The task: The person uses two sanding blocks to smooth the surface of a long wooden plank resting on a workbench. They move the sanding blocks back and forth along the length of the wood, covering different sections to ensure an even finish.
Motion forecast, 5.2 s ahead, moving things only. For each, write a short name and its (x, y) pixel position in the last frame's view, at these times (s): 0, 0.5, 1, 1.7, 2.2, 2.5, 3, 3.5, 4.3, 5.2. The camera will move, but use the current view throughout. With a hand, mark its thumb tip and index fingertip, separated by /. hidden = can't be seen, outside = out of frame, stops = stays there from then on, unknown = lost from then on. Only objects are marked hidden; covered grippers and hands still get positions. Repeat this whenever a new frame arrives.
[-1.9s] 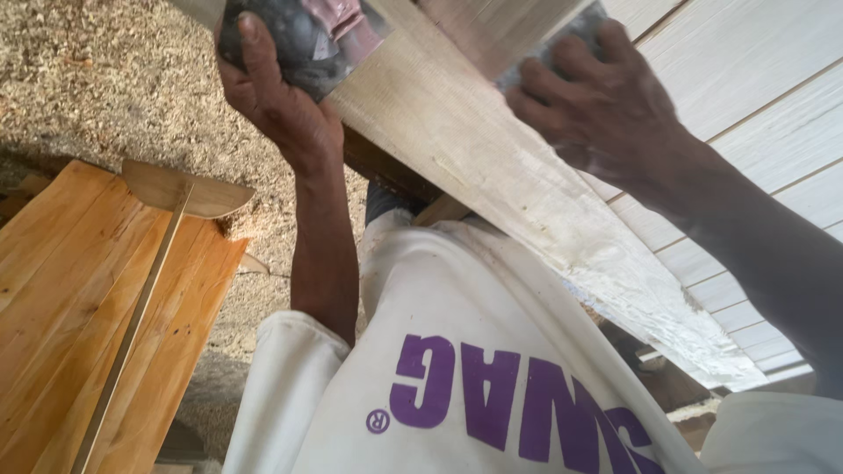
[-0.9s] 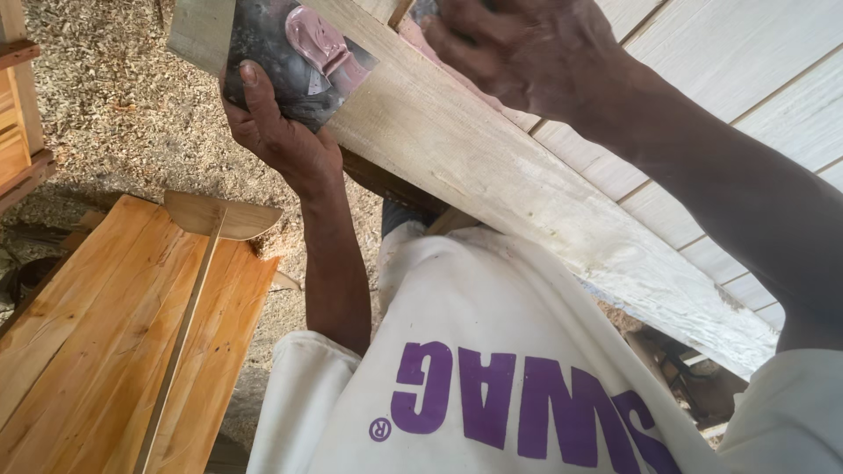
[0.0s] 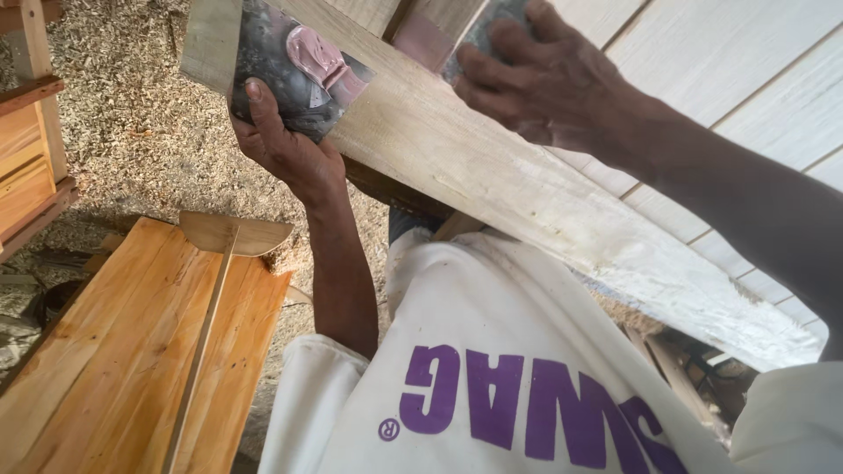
metal scraper with pink putty blob: (298, 71) (294, 69) (293, 72) (291, 69) (292, 69) (281, 65) (358, 103) (543, 130) (445, 117) (399, 138)
plain gray metal scraper: (491, 38) hidden hidden (557, 84) (581, 97) (578, 99) (599, 94) (673, 158) (619, 130) (652, 159)
left hand: (254, 91)/(246, 70) (254, 93)/(249, 66) (251, 92)/(249, 68) (252, 91)/(247, 71) (250, 88)/(237, 61) (245, 87)/(230, 57) (322, 116)/(322, 86) (510, 132)/(524, 137) (412, 130)/(419, 111) (364, 147)/(370, 127)
right hand: (512, 101)/(467, 75) (443, 65)/(433, 56) (428, 62)/(409, 38) (541, 138)/(526, 116) (572, 164)/(542, 133) (562, 155)/(539, 135) (600, 163)/(562, 147) (625, 177)/(625, 181) (596, 170)/(580, 156) (627, 203)/(614, 186)

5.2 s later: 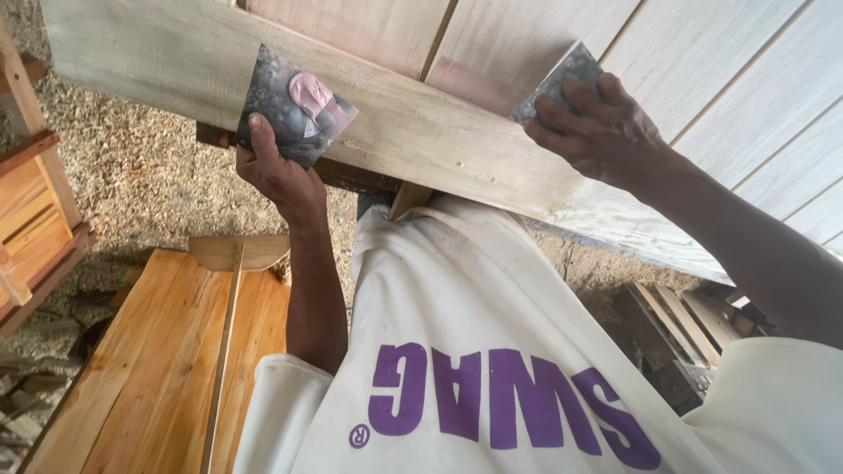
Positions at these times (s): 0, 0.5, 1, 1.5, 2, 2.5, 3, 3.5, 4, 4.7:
metal scraper with pink putty blob: (295, 108) (317, 95) (313, 92) (341, 112) (331, 124) (331, 123) (381, 136) (610, 230) (624, 210) (475, 172)
plain gray metal scraper: (566, 90) (521, 76) (472, 61) (582, 98) (561, 83) (576, 84) (633, 129) (737, 243) (741, 216) (587, 122)
left hand: (254, 120)/(266, 102) (281, 108)/(307, 100) (281, 102)/(304, 97) (317, 139)/(302, 127) (296, 138)/(297, 123) (291, 138)/(284, 127) (336, 153)/(331, 133) (582, 236)/(587, 241) (602, 210)/(610, 211) (454, 194)/(449, 170)
right hand: (555, 142)/(534, 125) (467, 67)/(454, 75) (493, 81)/(480, 80) (583, 144)/(558, 134) (577, 136)/(548, 126) (583, 130)/(574, 126) (643, 126)/(631, 126) (721, 248)/(715, 264) (713, 231)/(701, 248) (596, 147)/(586, 135)

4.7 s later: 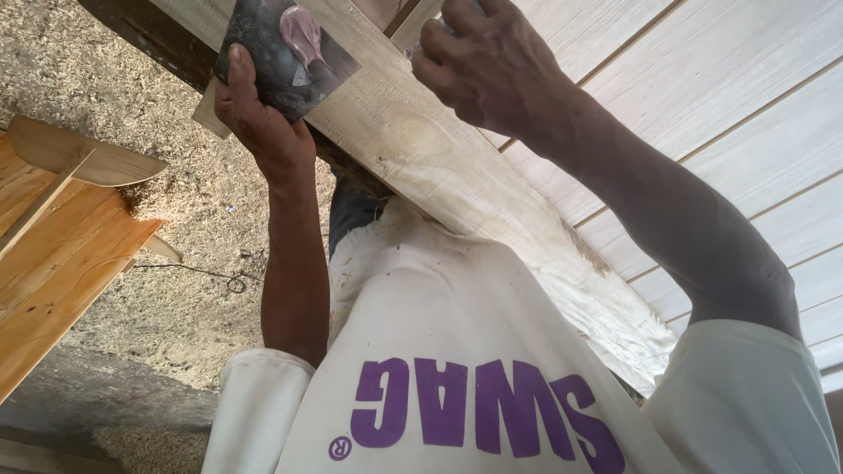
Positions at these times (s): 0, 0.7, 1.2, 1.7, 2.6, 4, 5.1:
plain gray metal scraper: (436, 33) (464, 28) (457, 26) (455, 25) (467, 34) (551, 132) (541, 107)
left hand: (231, 59)/(249, 38) (247, 63)/(256, 59) (245, 61)/(260, 55) (238, 58)/(255, 52) (242, 56)/(258, 50) (247, 48)/(239, 30) (252, 42)/(259, 19)
right hand: (444, 78)/(433, 53) (450, 76)/(438, 59) (446, 79)/(424, 53) (455, 87)/(422, 57) (459, 94)/(439, 65) (516, 173)/(517, 159) (545, 171)/(523, 147)

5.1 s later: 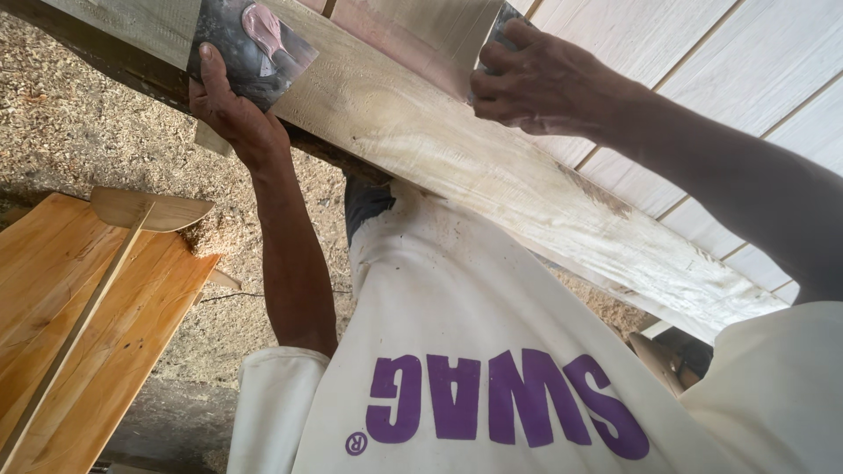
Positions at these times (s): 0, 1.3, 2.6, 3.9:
metal scraper with pink putty blob: (250, 47) (244, 53) (375, 98) (458, 85)
plain gray metal scraper: (497, 47) (519, 75) (603, 131) (586, 117)
left hand: (208, 56)/(217, 37) (207, 59)/(201, 50) (344, 100)/(349, 86) (425, 93)/(432, 70)
right hand: (519, 114)/(488, 94) (528, 130)/(494, 111) (602, 176)/(573, 161) (566, 140)/(554, 140)

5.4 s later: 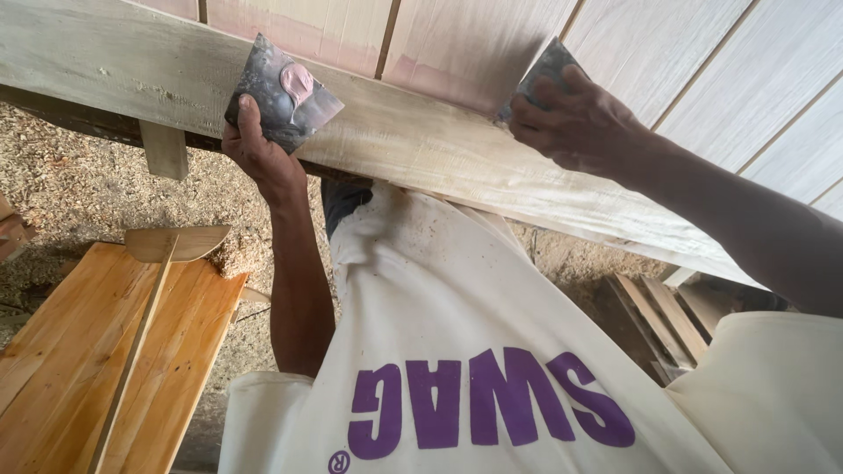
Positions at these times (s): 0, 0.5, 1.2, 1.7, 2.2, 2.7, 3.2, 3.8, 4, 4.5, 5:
metal scraper with pink putty blob: (283, 96) (283, 101) (279, 99) (283, 98) (285, 100) (442, 179) (427, 352) (519, 373) (554, 335) (482, 193) (436, 155)
plain gray metal scraper: (545, 84) (550, 78) (552, 83) (441, 34) (470, 50) (488, 238) (529, 342) (612, 409) (657, 357) (648, 176) (568, 96)
left hand: (244, 102)/(255, 85) (244, 107)/(252, 89) (244, 104)/(250, 85) (244, 100)/(261, 88) (242, 100)/(261, 87) (398, 179)/(422, 166) (393, 356)/(409, 345) (498, 383)/(507, 359) (535, 345)/(539, 330) (454, 213)/(460, 192) (408, 176)/(399, 163)
right hand: (552, 146)/(521, 123) (577, 145)/(526, 123) (582, 131)/(544, 124) (441, 77)/(427, 64) (470, 84)/(460, 83) (491, 248)/(492, 264) (536, 342)/(517, 353) (600, 406)/(581, 422) (648, 359)/(618, 376) (642, 220)/(619, 216) (563, 127)/(546, 124)

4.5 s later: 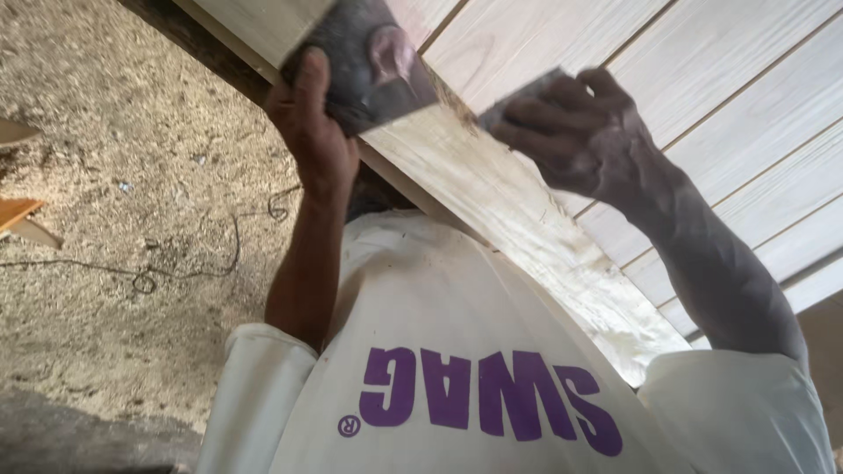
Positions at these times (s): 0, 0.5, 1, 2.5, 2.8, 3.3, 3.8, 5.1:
metal scraper with pink putty blob: (362, 66) (330, 51) (329, 53) (326, 48) (333, 51) (338, 49) (327, 52) (318, 42)
plain gray metal scraper: (532, 104) (481, 34) (486, 51) (545, 121) (523, 76) (487, 74) (508, 87) (555, 133)
left hand: (320, 65)/(338, 59) (286, 44)/(285, 44) (291, 48)/(290, 52) (289, 41)/(284, 45) (293, 42)/(288, 42) (304, 37)/(319, 43) (291, 37)/(279, 41) (287, 34)/(269, 27)
right hand: (514, 161)/(495, 142) (467, 67)/(454, 55) (475, 105)/(462, 78) (539, 168)/(517, 145) (519, 89)/(499, 81) (480, 98)/(466, 84) (501, 134)/(482, 106) (547, 166)/(530, 151)

